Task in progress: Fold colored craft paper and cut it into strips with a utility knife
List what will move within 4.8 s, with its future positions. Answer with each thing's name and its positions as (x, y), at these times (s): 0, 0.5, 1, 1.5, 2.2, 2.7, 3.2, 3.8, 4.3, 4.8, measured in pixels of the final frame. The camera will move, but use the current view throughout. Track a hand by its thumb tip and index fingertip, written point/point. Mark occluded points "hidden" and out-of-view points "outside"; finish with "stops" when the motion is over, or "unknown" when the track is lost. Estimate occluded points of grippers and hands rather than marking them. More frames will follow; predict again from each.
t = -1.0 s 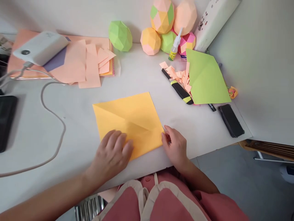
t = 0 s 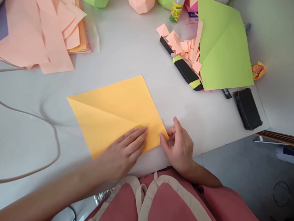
yellow paper sheet: (119, 117) (119, 119) (119, 119) (120, 119) (119, 118) (118, 119) (123, 110) stops
left hand: (137, 152)/(148, 144) (139, 150)/(148, 144) (139, 151)/(154, 143) (139, 151)/(153, 142) (145, 151)/(153, 145) (145, 149)/(152, 143) (139, 141)/(146, 127) (131, 148)/(137, 130) (131, 148)/(138, 130) (129, 147)/(137, 130)
right hand: (164, 133)/(172, 117) (166, 135)/(178, 118) (168, 136)/(171, 124) (167, 138)/(160, 123) (150, 145)/(157, 124) (179, 131)/(182, 116) (166, 129)/(161, 119) (142, 138)/(150, 112) (158, 131)/(157, 125) (137, 150)/(142, 153)

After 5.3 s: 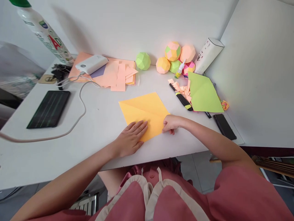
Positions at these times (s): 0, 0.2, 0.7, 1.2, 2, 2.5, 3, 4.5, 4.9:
yellow paper sheet: (146, 115) (146, 115) (129, 126) stops
black and green utility knife: (182, 98) (182, 98) (179, 95) (181, 105) (172, 151) (172, 151) (171, 152) (176, 149) (175, 150)
left hand: (143, 140)/(148, 127) (143, 140)/(148, 127) (156, 132)/(153, 123) (151, 120)/(150, 113) (144, 115)/(148, 113) (144, 115)/(149, 113) (142, 117)/(150, 114) (153, 122)/(152, 114) (157, 123)/(152, 112)
right hand: (164, 133)/(168, 130) (175, 126)/(178, 124) (182, 102)/(183, 95) (185, 112)/(180, 105) (184, 156)/(174, 151) (183, 157)/(174, 151) (182, 157)/(173, 152) (184, 157)/(177, 150) (183, 159)/(176, 152)

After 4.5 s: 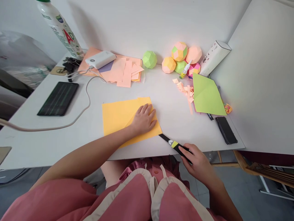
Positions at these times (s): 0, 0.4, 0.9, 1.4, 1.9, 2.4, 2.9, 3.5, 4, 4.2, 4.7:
black and green utility knife: (177, 146) (176, 148) (175, 146) (173, 142) (171, 134) (171, 131) (169, 129) (168, 125) (163, 115) (163, 114) (160, 104)
left hand: (155, 120)/(155, 111) (159, 121)/(155, 110) (160, 122)/(155, 109) stops
right hand: (184, 155)/(177, 148) (183, 157)/(176, 150) (180, 155)/(175, 148) (179, 149)/(173, 143) (177, 143)/(172, 137) (175, 138)/(170, 132) (175, 136)/(169, 130) (172, 131)/(166, 125) (169, 122)/(164, 118) (167, 120)/(163, 115) (164, 112)/(160, 107)

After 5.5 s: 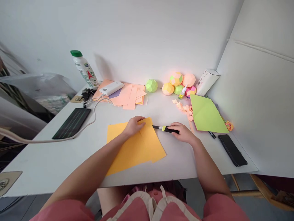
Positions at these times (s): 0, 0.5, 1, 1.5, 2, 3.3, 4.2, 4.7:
yellow paper sheet: (131, 146) (131, 146) (131, 146) (151, 148) (151, 132) (154, 128) (155, 130) (155, 127)
black and green utility knife: (166, 129) (172, 126) (181, 119) (187, 121) stops
yellow paper strip: (153, 141) (121, 102) (130, 102) stops
left hand: (146, 123)/(145, 120) (121, 110)/(121, 107) (134, 113)/(127, 111) (158, 166)/(168, 154) (148, 152)/(150, 144) (142, 141)/(140, 148) (142, 141)/(143, 146) (155, 159)/(151, 143)
right hand: (173, 132)/(166, 129) (178, 129)/(172, 125) (183, 124)/(181, 120) (173, 126)/(169, 123) (164, 133)/(161, 130) (167, 145)/(170, 149) (153, 145)/(150, 144) (155, 144)/(153, 147)

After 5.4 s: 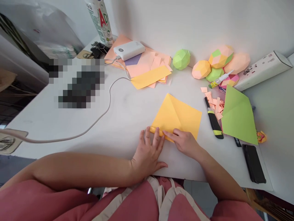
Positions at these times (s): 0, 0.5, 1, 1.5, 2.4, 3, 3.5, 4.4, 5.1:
left hand: (167, 166)/(164, 137) (162, 163)/(157, 137) (161, 161)/(154, 139) (163, 161)/(161, 138) (165, 163)/(161, 139) (164, 162)/(156, 139) (162, 161)/(152, 135) (142, 135)/(148, 137) (145, 135)/(150, 136)
right hand: (173, 138)/(163, 133) (164, 134)/(154, 130) (162, 135)/(150, 132) (159, 133)/(154, 130) (159, 133)/(154, 132) (157, 134)/(153, 135) (155, 134)/(157, 138) (155, 134)/(157, 137) (162, 136)/(150, 135)

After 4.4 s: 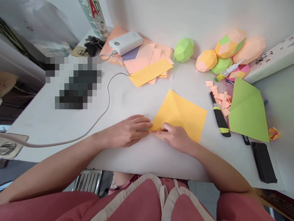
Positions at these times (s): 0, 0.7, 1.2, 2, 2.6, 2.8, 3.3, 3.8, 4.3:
yellow paper sheet: (180, 118) (180, 119) (180, 119) (181, 123) (180, 124) (180, 123) (180, 123) (173, 125) (172, 124)
left hand: (143, 135)/(149, 136) (146, 135)/(152, 135) (146, 135)/(146, 138) (146, 137)/(155, 136) (169, 159)/(175, 160) (174, 148)/(183, 145) (178, 145)/(186, 133) (179, 150)/(182, 133) (178, 150)/(180, 134)
right hand: (157, 133)/(159, 136) (164, 134)/(152, 134) (159, 136)/(152, 132) (187, 149)/(185, 147) (193, 153)/(188, 156) (192, 151)/(188, 154) (198, 152)/(194, 146) (198, 150)/(195, 144) (195, 150)/(195, 152)

